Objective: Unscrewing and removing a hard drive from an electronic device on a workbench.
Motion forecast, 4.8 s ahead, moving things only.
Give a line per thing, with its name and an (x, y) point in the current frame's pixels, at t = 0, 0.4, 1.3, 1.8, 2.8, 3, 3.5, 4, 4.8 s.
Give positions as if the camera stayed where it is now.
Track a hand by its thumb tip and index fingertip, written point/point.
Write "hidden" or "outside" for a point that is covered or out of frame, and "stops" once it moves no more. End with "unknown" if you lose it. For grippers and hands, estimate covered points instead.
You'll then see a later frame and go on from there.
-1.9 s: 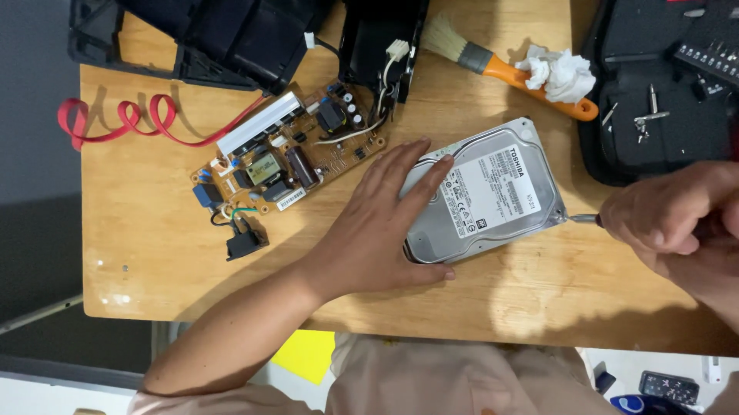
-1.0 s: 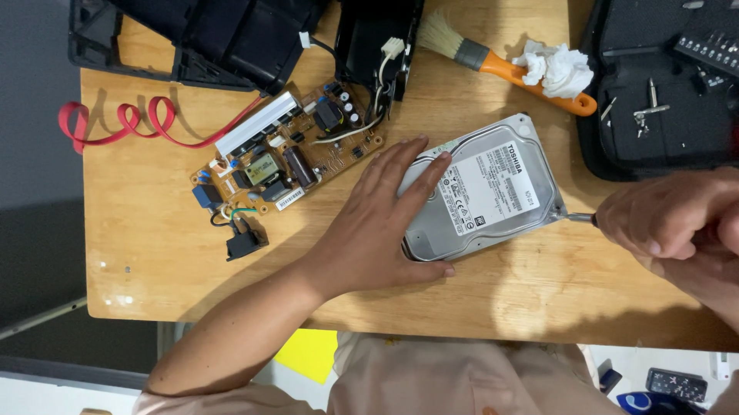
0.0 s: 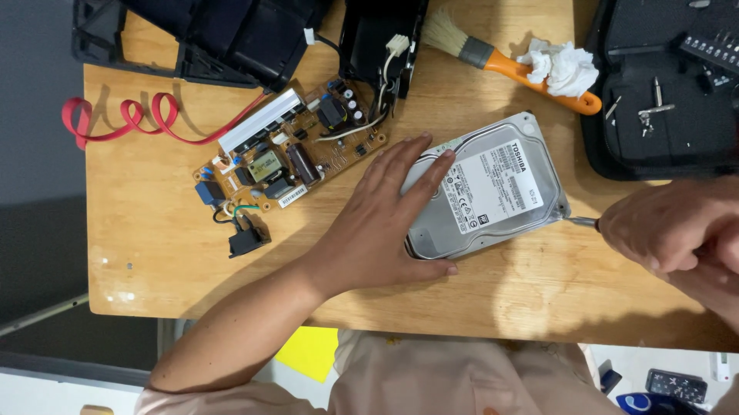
red and black screwdriver: (652, 232) (654, 227) (650, 207) (646, 223) (658, 239) (647, 240) (664, 214) (660, 237) (657, 219)
right hand: (724, 268)/(700, 257) (731, 274)/(701, 249) (718, 208)/(679, 202) (702, 195)/(703, 241) (700, 235)/(714, 258) (704, 200)/(706, 245) outside/(681, 199) outside/(718, 256) (736, 207)/(649, 209)

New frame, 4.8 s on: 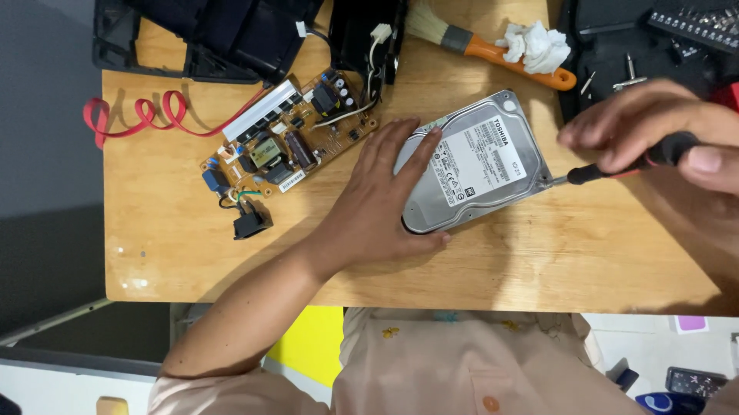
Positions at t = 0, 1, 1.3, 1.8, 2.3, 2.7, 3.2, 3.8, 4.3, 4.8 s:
silver Toshiba hard drive: (468, 164) (468, 164) (468, 164) (468, 164) (468, 164) (468, 164) (468, 164) (503, 124) stops
red and black screwdriver: (621, 166) (617, 166) (622, 176) (617, 177) (606, 181) (620, 195) (606, 186) (617, 196) (620, 196) (614, 185)
left hand: (447, 238)/(438, 133) (446, 238)/(435, 132) (446, 239)/(435, 132) (446, 237)/(435, 132) (444, 237)/(436, 135) (444, 240)/(436, 135) (641, 230)/(644, 174) (599, 215)/(613, 178) (480, 192)/(512, 75) (485, 189)/(505, 75)
right hand: (687, 145)/(615, 160) (677, 141)/(619, 142) (716, 151)/(661, 199) (653, 166)/(671, 191) (693, 156)/(653, 196) (676, 189)/(637, 213) (648, 191)/(602, 178) (594, 192)/(558, 224) (687, 207)/(609, 223) (647, 212)/(669, 212)

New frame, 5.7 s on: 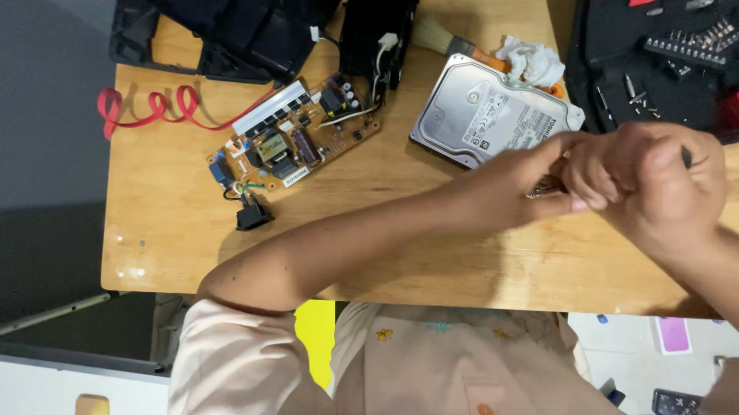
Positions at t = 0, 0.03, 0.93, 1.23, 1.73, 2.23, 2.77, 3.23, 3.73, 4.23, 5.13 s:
silver Toshiba hard drive: (497, 126) (497, 126) (505, 133) (502, 132) (458, 163) (482, 226) (532, 208) (508, 224) (487, 209) (488, 195) (493, 142)
red and black screwdriver: (618, 173) (617, 173) (608, 176) (624, 195) (613, 194) (607, 138) (537, 110) (508, 132) (469, 177) (455, 162) (449, 190)
crumpled white tissue: (531, 61) (531, 61) (531, 61) (531, 61) (465, 82) (390, 178) (367, 170) stops
left hand: (584, 209)/(599, 145) (582, 205)/(595, 142) (491, 187)/(513, 80) (494, 190)/(507, 78) (491, 218)/(437, 122) (497, 291)/(449, 221) (561, 339)/(583, 267) (456, 257)/(446, 137) (465, 275)/(433, 132) (408, 200)/(442, 141) (499, 142)/(520, 98)
right hand: (656, 155)/(632, 193) (651, 162)/(622, 187) (636, 152)/(625, 192) (695, 158)/(640, 206) (681, 157)/(633, 196) (656, 77)/(619, 136) (567, 32)/(549, 100) (522, 70)/(518, 133) (471, 150)/(486, 171) (454, 119)/(462, 171) (431, 163)/(465, 198)

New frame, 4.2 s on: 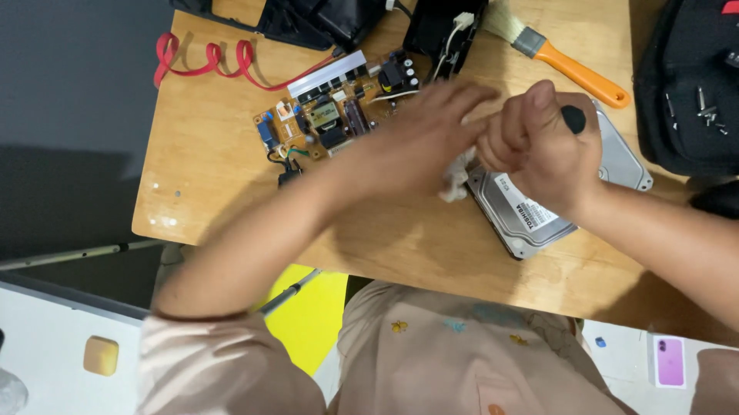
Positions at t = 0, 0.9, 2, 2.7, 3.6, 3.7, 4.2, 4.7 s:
silver Toshiba hard drive: (559, 179) (555, 134) (537, 155) (529, 156) stops
red and black screwdriver: (528, 142) (522, 168) (704, 194) (713, 171) (689, 176) (685, 168) (706, 170) (687, 177)
crumpled white tissue: (456, 175) (456, 175) (458, 215) (418, 233) stops
paintbrush with orange handle: (557, 60) (565, 58) (558, 37) stops
left hand: (455, 183)/(502, 127) (556, 137)/(584, 95) (521, 190)/(500, 127) (498, 234)/(524, 113) (504, 225)/(530, 103) (504, 222)/(530, 104) stops
right hand: (541, 95)/(530, 154) (515, 135)/(532, 180) outside/(708, 206) outside/(723, 188) outside/(727, 201) outside/(719, 194) outside outside/(716, 194)

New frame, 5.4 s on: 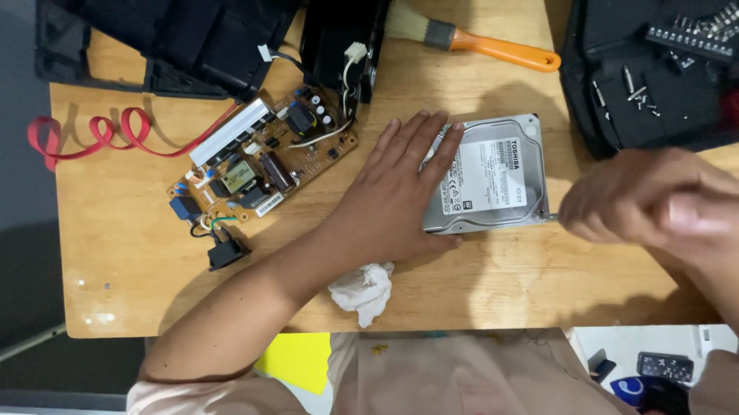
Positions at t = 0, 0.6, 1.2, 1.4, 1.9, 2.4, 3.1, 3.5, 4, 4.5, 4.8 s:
silver Toshiba hard drive: (465, 174) (465, 174) (465, 174) (465, 174) (465, 174) (465, 174) (465, 174) (465, 174) (465, 174) (457, 192) (455, 243)
red and black screwdriver: (618, 217) (627, 230) (635, 223) (637, 240) (634, 207) (640, 230) (639, 247) (640, 236) (635, 230) (620, 240) (588, 231)
crumpled white tissue: (363, 292) (363, 292) (363, 292) (363, 292) (363, 292) (363, 292) (363, 292) (363, 292) (363, 292) (363, 292) (363, 324)
left hand: (459, 244)/(459, 126) (459, 244)/(460, 126) (459, 243)/(458, 128) (461, 244)/(460, 127) (458, 244)/(459, 127) (460, 244)/(459, 129) (461, 244)/(458, 129) (467, 249)/(470, 128) (604, 246)/(606, 224) (596, 245)/(602, 220) (585, 243)/(579, 192)
right hand: (667, 216)/(655, 241) (661, 243)/(676, 262) (722, 214)/(668, 241) (614, 248)/(690, 270) (707, 179)/(657, 163) (700, 216)/(700, 251) (725, 220)/(691, 273) (676, 224)/(694, 256) (700, 200)/(649, 150) (638, 276)/(616, 192) (621, 233)/(570, 194)

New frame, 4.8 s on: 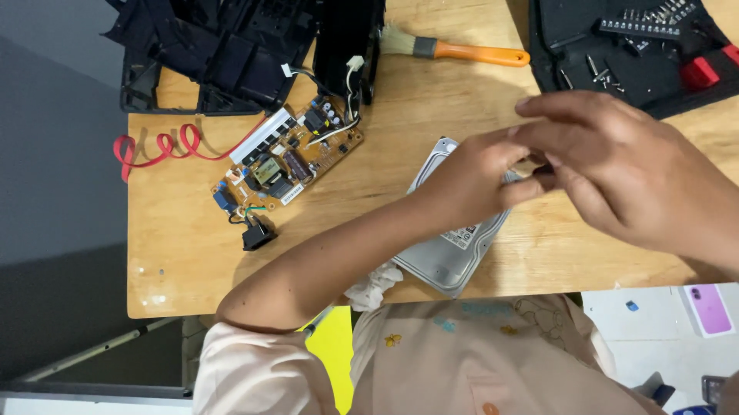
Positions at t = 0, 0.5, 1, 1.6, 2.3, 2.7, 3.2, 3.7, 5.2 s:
silver Toshiba hard drive: (453, 216) (458, 219) (459, 219) (446, 192) (448, 188) (447, 187) (447, 187) (447, 187) (446, 181)
red and black screwdriver: (548, 172) (571, 163) (558, 162) (569, 165) (552, 140) (551, 133) (561, 136) (552, 131) (582, 139)
crumpled white tissue: (373, 287) (373, 288) (373, 288) (372, 271) (375, 280) stops
left hand: (554, 190)/(545, 148) (498, 254)/(476, 143) (497, 252)/(477, 141) (484, 229)/(489, 121) (490, 223)/(476, 122) (491, 223)/(475, 122) (491, 222)/(476, 121) (490, 221)/(475, 120) (482, 223)/(478, 122)
right hand: (563, 159)/(521, 136) (580, 158)/(573, 168) (553, 177)/(596, 183) (568, 164)/(547, 159) (558, 125)/(579, 158) (554, 134)/(578, 157) (601, 120)/(581, 154) (590, 100)/(594, 147) (658, 108)/(580, 152)

